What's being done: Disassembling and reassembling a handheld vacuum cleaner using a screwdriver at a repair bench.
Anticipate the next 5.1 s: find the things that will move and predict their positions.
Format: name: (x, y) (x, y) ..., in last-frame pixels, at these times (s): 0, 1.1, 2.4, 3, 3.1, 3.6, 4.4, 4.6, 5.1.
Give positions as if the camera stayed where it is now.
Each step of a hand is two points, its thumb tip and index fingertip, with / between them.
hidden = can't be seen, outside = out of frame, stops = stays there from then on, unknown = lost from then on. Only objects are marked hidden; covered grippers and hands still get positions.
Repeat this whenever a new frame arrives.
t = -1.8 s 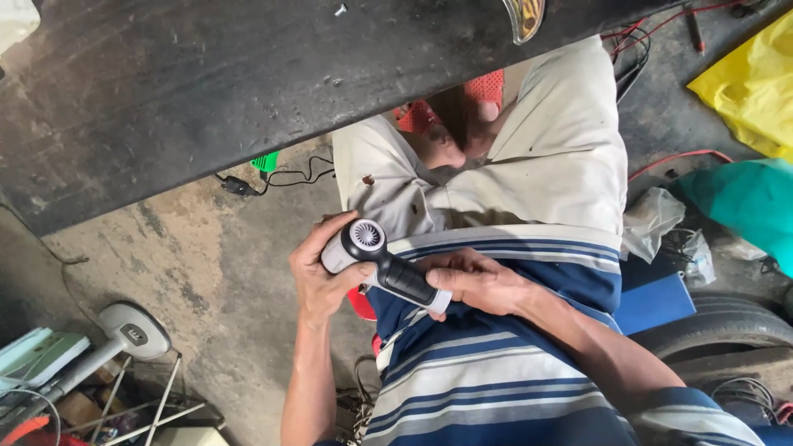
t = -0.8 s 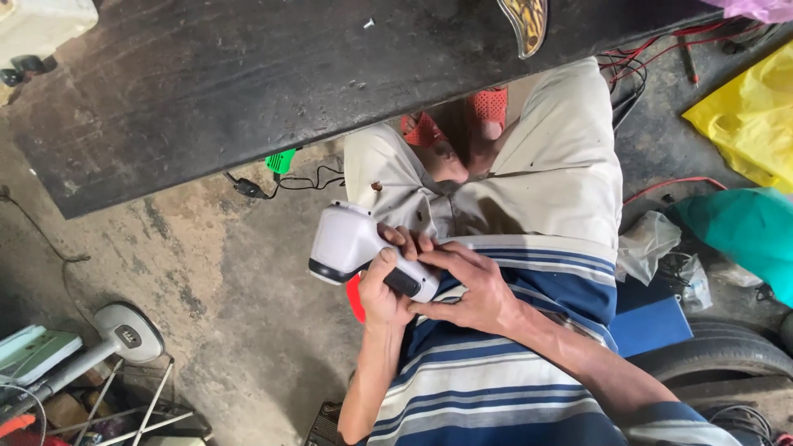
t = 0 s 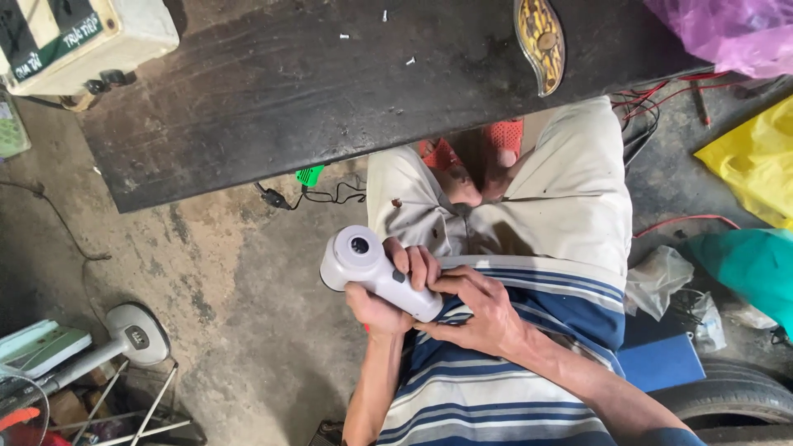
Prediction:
white handheld vacuum body: (372, 270) (365, 271) (358, 280) (337, 287) (334, 293) (321, 307) (309, 323) (300, 323) (284, 297)
left hand: (341, 283)/(401, 273) (327, 248)/(359, 253) (296, 266)/(337, 253) (294, 282)/(344, 269) (292, 284)/(343, 269) (315, 291)/(357, 275) (325, 281)/(359, 275) (315, 280)/(351, 271) (321, 265)/(350, 259)
right hand: (422, 315)/(430, 282) (428, 336)/(417, 294) (421, 345)/(407, 338) (414, 341)/(416, 327) (418, 349)/(417, 331) (418, 354)/(416, 344) (413, 381)/(412, 361) (407, 375)/(409, 352) (412, 354)/(426, 308)

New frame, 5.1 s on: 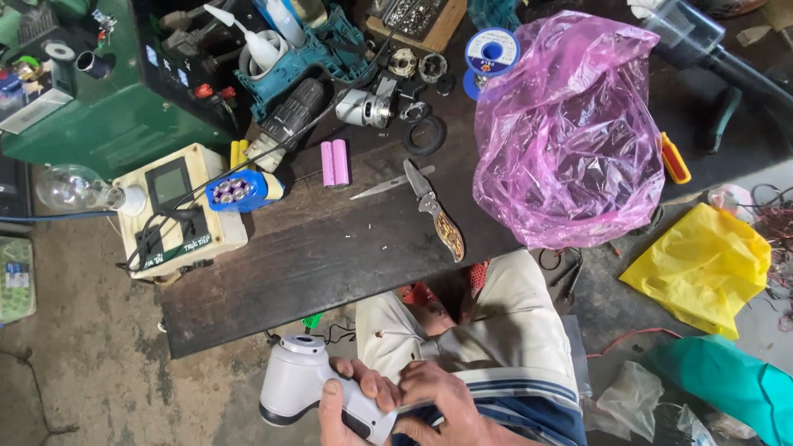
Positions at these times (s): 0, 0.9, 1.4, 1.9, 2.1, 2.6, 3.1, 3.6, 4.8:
white handheld vacuum body: (316, 388) hidden hidden hidden (293, 264) stops
pink plastic bag: (567, 131) (567, 131) (567, 131) (531, 159) (528, 156) (514, 186) (531, 163) (543, 186) (562, 174)
yellow-handled screwdriver: (672, 156) (672, 156) (672, 156) (672, 156) (672, 156) (645, 142) (686, 142) (687, 179) hidden
right hand: (398, 425)/(405, 395) (543, 254)/(563, 195) (614, 211)/(612, 194) (520, 233)/(512, 208) (514, 234)/(512, 204) (660, 139)/(668, 126) (708, 137)/(703, 135) (697, 173)/(681, 169) (670, 116)/(664, 110)

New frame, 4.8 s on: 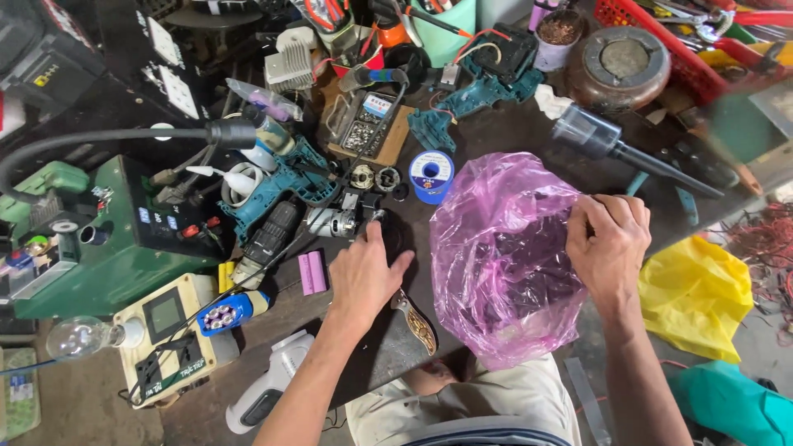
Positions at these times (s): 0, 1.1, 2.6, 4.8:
white handheld vacuum body: (273, 383) (273, 383) (304, 372) (278, 350)
dark dust cup with crevice nozzle: (615, 146) (615, 146) (615, 146) (597, 134)
black plastic ring: hidden (413, 364) (465, 324) (486, 286)
left hand: (411, 254)/(371, 231) (395, 377)/(401, 378) (337, 382)/(285, 373) (273, 357)/(263, 327)
right hand: (584, 205)/(578, 200) (438, 378)/(434, 340) (468, 337)/(471, 329) (583, 167)/(623, 117)

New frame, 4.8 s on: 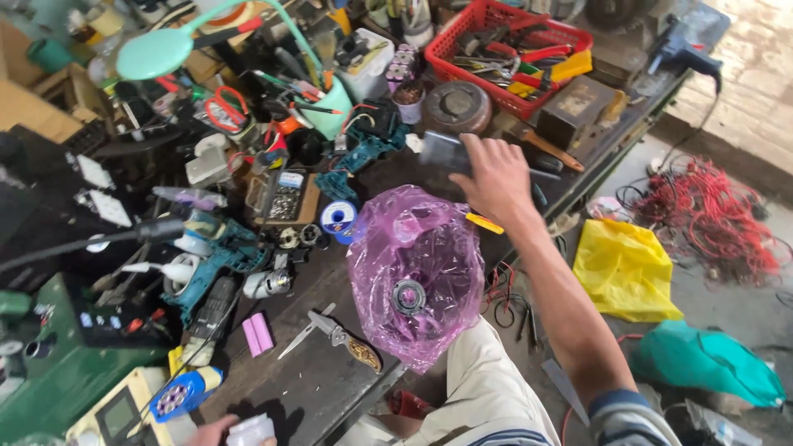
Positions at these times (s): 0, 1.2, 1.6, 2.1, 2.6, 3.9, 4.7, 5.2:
white handheld vacuum body: (252, 432) outside outside outside outside outside outside outside
dark dust cup with crevice nozzle: (456, 155) outside outside outside outside outside outside outside
left hand: (246, 441)/(232, 413) outside outside outside outside outside outside outside
right hand: (454, 181)/(464, 139) outside outside outside outside outside outside outside

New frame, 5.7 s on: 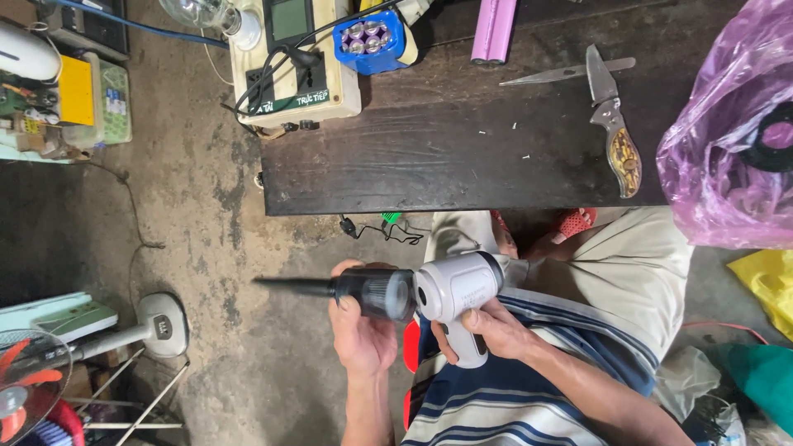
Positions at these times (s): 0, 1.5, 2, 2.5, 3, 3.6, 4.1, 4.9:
white handheld vacuum body: (458, 295) (458, 296) (462, 293) (460, 298) (465, 297) (464, 320) (465, 314) (468, 325)
dark dust cup with crevice nozzle: (351, 290) (349, 298) (353, 300) (348, 310) (355, 309) (389, 326) (398, 325) (406, 332)
left hand: (348, 299)/(364, 270) (353, 295)/(360, 275) (372, 306)/(366, 277) (373, 315)/(364, 293) (379, 321)/(372, 290) (403, 348)/(398, 306) (409, 348)/(403, 317) (414, 349)/(410, 317)
right hand: (465, 317)/(427, 325) (445, 331)/(448, 334) (452, 323)/(442, 333) (448, 328)/(453, 351) (453, 330)/(453, 343) (447, 351)/(459, 339) (449, 351)/(462, 346) (446, 353)/(468, 353)

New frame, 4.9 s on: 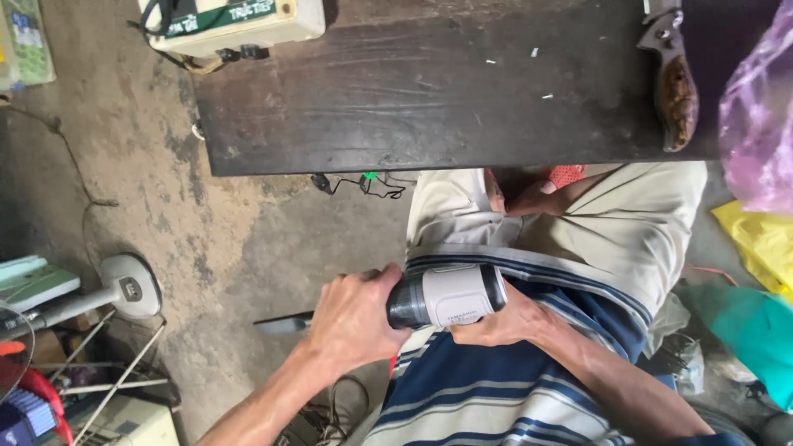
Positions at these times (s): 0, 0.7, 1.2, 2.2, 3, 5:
white handheld vacuum body: (462, 295) (466, 302) (470, 286) (454, 288) (442, 282) (489, 315)
dark dust cup with crevice nozzle: (393, 305) (402, 308) (409, 295) (359, 291) (380, 292) (414, 307)
left hand: (403, 323)/(397, 288) (408, 321)/(405, 290) (413, 314)/(406, 272) (391, 284)/(396, 262) (420, 301)/(402, 273) (443, 323)/(431, 277)
right hand: (438, 326)/(463, 325) (448, 339)/(475, 335) (444, 332)/(469, 328) (433, 344)/(451, 341) (432, 337)/(445, 337) (473, 311)/(454, 276)

